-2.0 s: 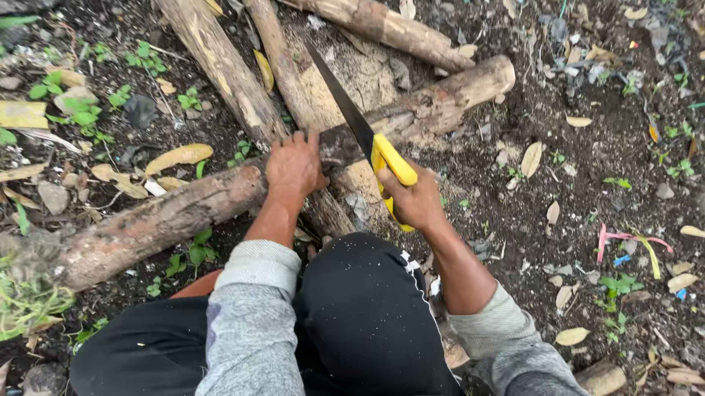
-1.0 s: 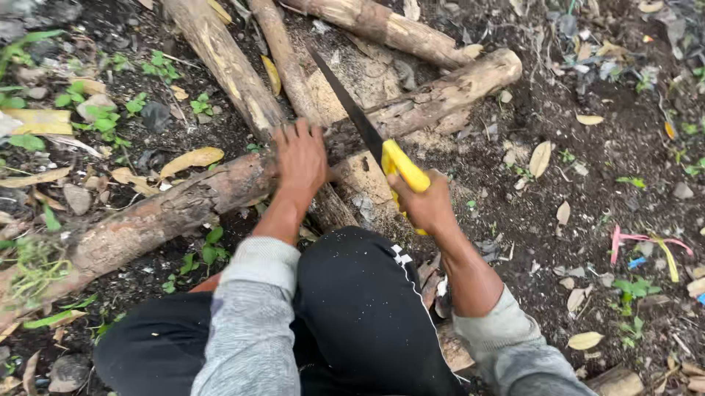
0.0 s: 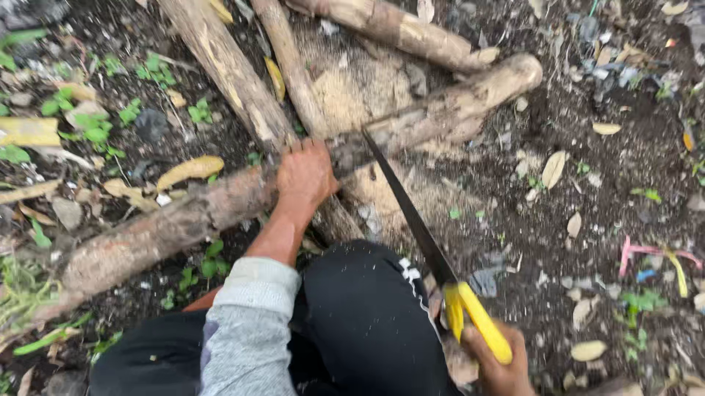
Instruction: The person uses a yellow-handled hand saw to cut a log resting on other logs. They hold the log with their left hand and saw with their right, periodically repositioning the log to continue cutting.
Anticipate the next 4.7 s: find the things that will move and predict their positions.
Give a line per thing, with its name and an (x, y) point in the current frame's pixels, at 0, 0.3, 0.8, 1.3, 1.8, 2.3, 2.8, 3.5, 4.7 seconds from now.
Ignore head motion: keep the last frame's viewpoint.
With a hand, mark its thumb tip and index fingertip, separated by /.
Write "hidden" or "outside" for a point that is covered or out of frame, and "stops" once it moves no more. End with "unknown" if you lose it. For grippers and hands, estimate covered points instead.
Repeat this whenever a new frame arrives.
yellow-handled hand saw: (443, 270) (401, 199) (412, 224) (416, 226) (434, 269) (439, 271) (431, 273) (376, 140) (404, 194)
left hand: (336, 183)/(312, 150) (338, 178)/(311, 142) (326, 171)/(311, 143) (328, 173)/(306, 150) (337, 178)/(310, 145) (335, 184)/(305, 150) (337, 179)/(307, 149) (335, 174)/(308, 150) (328, 174)/(321, 131)
right hand: (448, 296)/(446, 296) (415, 253)/(419, 259) (423, 266)/(426, 273) (424, 268)/(425, 268) (437, 288)/(438, 281) (441, 290)/(436, 281) (438, 287)/(437, 269) (398, 200)/(407, 204) (414, 243)/(421, 229)

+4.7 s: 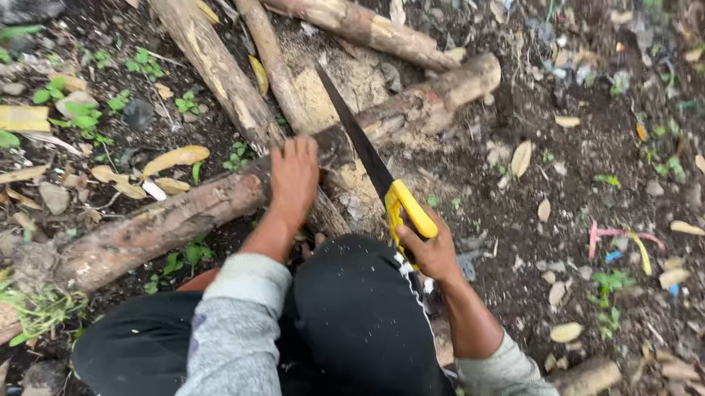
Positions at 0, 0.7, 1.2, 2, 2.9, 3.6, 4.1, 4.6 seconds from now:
yellow-handled hand saw: (382, 180) (391, 191) (381, 154) (367, 159) (359, 142) (356, 132) (354, 135) (386, 197)
long log with patchy bark: (224, 198) (219, 199) (219, 200) (224, 203) (202, 201) (202, 201) (202, 201) (215, 205)
left hand: (310, 165)/(303, 123) (316, 185)/(296, 140) (322, 187)/(295, 143) (310, 176)/(298, 135) (370, 257)/(364, 209) unknown
right hand: (392, 225)/(399, 214) (416, 236)/(421, 221) (409, 201)/(411, 204) (386, 202)/(389, 207) (373, 176)/(380, 179) (371, 168)/(381, 168) (370, 167)/(374, 171) (407, 239)/(409, 240)

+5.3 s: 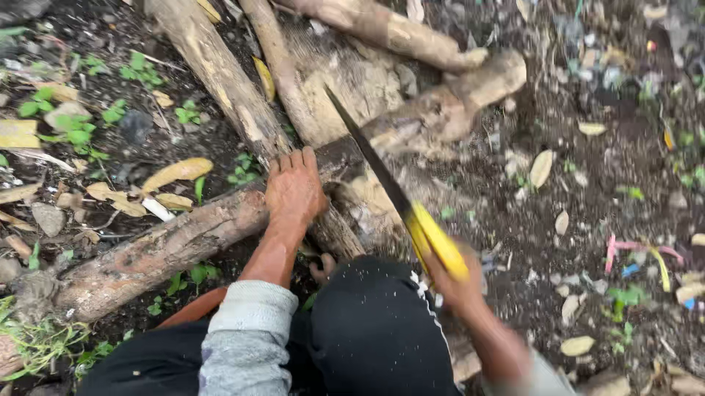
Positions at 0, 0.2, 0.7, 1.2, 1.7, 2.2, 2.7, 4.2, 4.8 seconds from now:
yellow-handled hand saw: (403, 205) (374, 166) (383, 180) (384, 174) (410, 216) (406, 206) (416, 239) (434, 256) (394, 181)
long log with patchy bark: (224, 220) (218, 218) (212, 220) (214, 222) (216, 223) (220, 221) (209, 228) (218, 224) (210, 215)
left hand: (316, 186)/(299, 148) (317, 187)/(298, 153) (312, 192)/(294, 154) (314, 187)/(299, 152) (323, 195)/(301, 155) (331, 201)/(302, 156) (329, 197)/(299, 151) stops
right hand: (413, 235)/(419, 221) (394, 216)/(401, 215) (400, 228)/(405, 227) (398, 218)/(407, 216) (431, 252)/(437, 242) (414, 236)/(416, 224) (419, 261)/(419, 250) (440, 280)/(439, 268) (419, 227)/(424, 221)

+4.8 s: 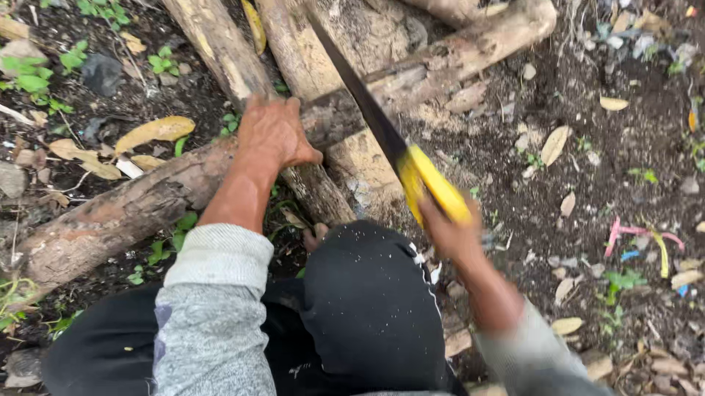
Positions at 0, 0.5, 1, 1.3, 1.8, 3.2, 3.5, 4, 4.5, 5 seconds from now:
yellow-handled hand saw: (397, 150) (385, 136) (426, 225) (359, 85) (377, 122) (357, 80) (423, 231) (417, 234) (418, 224) (417, 222)
long log with patchy bark: (193, 178) (191, 177) (202, 161) (193, 160) (193, 163) (189, 163) (192, 163) (189, 165) (191, 159) (193, 158)
left hand: (320, 163)/(291, 112) (324, 161)/(296, 99) (311, 142)/(287, 103) (316, 146)/(284, 106) (314, 145)/(287, 107) (314, 144)/(287, 102) (310, 144)/(289, 103) (312, 145)/(285, 105) (315, 143)/(284, 98) (320, 145)/(285, 106)
right hand: (421, 202)/(427, 195) (403, 192)/(410, 199) (422, 247)/(426, 227) (379, 154)/(387, 160) (391, 184)/(396, 191) (374, 144)/(391, 145) (419, 243)/(419, 231) (417, 248)/(424, 229) (413, 235)/(417, 227) (417, 239)/(420, 229)

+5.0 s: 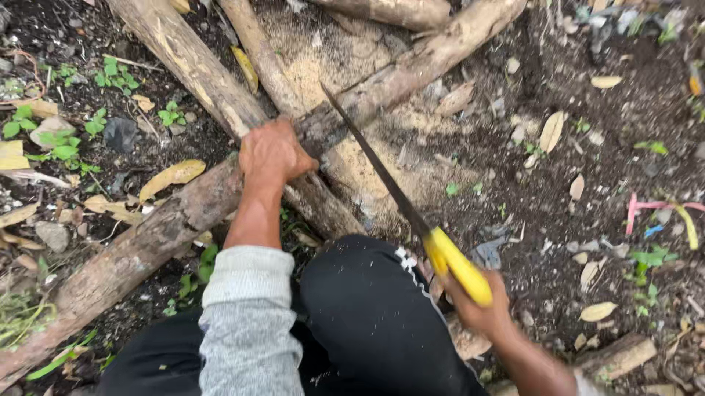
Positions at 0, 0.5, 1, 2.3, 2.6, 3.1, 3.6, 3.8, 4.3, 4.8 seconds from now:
yellow-handled hand saw: (420, 225) (416, 224) (418, 215) (364, 129) (367, 138) (379, 148) (374, 149) (439, 244) (384, 173) (497, 168)
long log with patchy bark: (206, 196) (207, 198) (212, 197) (204, 189) (208, 204) (202, 204) (211, 209) (215, 211) (238, 225) (225, 254)
left hand: (320, 167)/(283, 136) (318, 164)/(284, 128) (319, 167)/(284, 133) (284, 139)/(277, 116) (287, 160)/(280, 142) (305, 170)/(277, 144) (303, 164)/(283, 136) (304, 169)/(284, 143) (316, 183)/(305, 146) (324, 210)/(300, 162)
right hand: (422, 242)/(424, 232) (419, 247)/(419, 233) (415, 225)/(419, 217) (378, 175)/(385, 169) (390, 200)/(401, 204) (408, 221)/(417, 228) (399, 209)/(409, 210) (441, 272)/(441, 258) (389, 209)/(395, 200) (509, 245)/(509, 236)

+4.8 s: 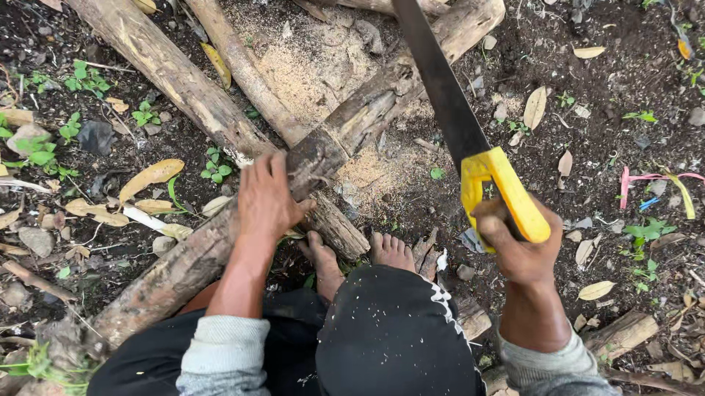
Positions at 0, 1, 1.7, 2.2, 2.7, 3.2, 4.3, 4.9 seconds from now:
yellow-handled hand saw: (468, 143) (416, 154) (506, 128) (488, 152) (408, 154) (358, 145) (369, 156) (329, 95)
long log with patchy bark: (209, 251) (206, 253) (201, 237) (189, 165) (175, 170) (178, 182) (194, 175) (188, 173)
left hand: (307, 201)/(279, 155) (299, 215)/(268, 163) (197, 283)/(148, 239) (146, 227)/(100, 163) (275, 143)/(255, 94) (294, 136)/(260, 114) (323, 100)/(281, 131) (321, 98)/(278, 121)
right hand: (484, 220)/(487, 212) (450, 200)/(448, 194) (502, 175)/(506, 176) (490, 213)/(492, 209) (416, 211)/(422, 202) (378, 187)/(384, 188) (387, 196)/(389, 195) (353, 152)/(360, 161)

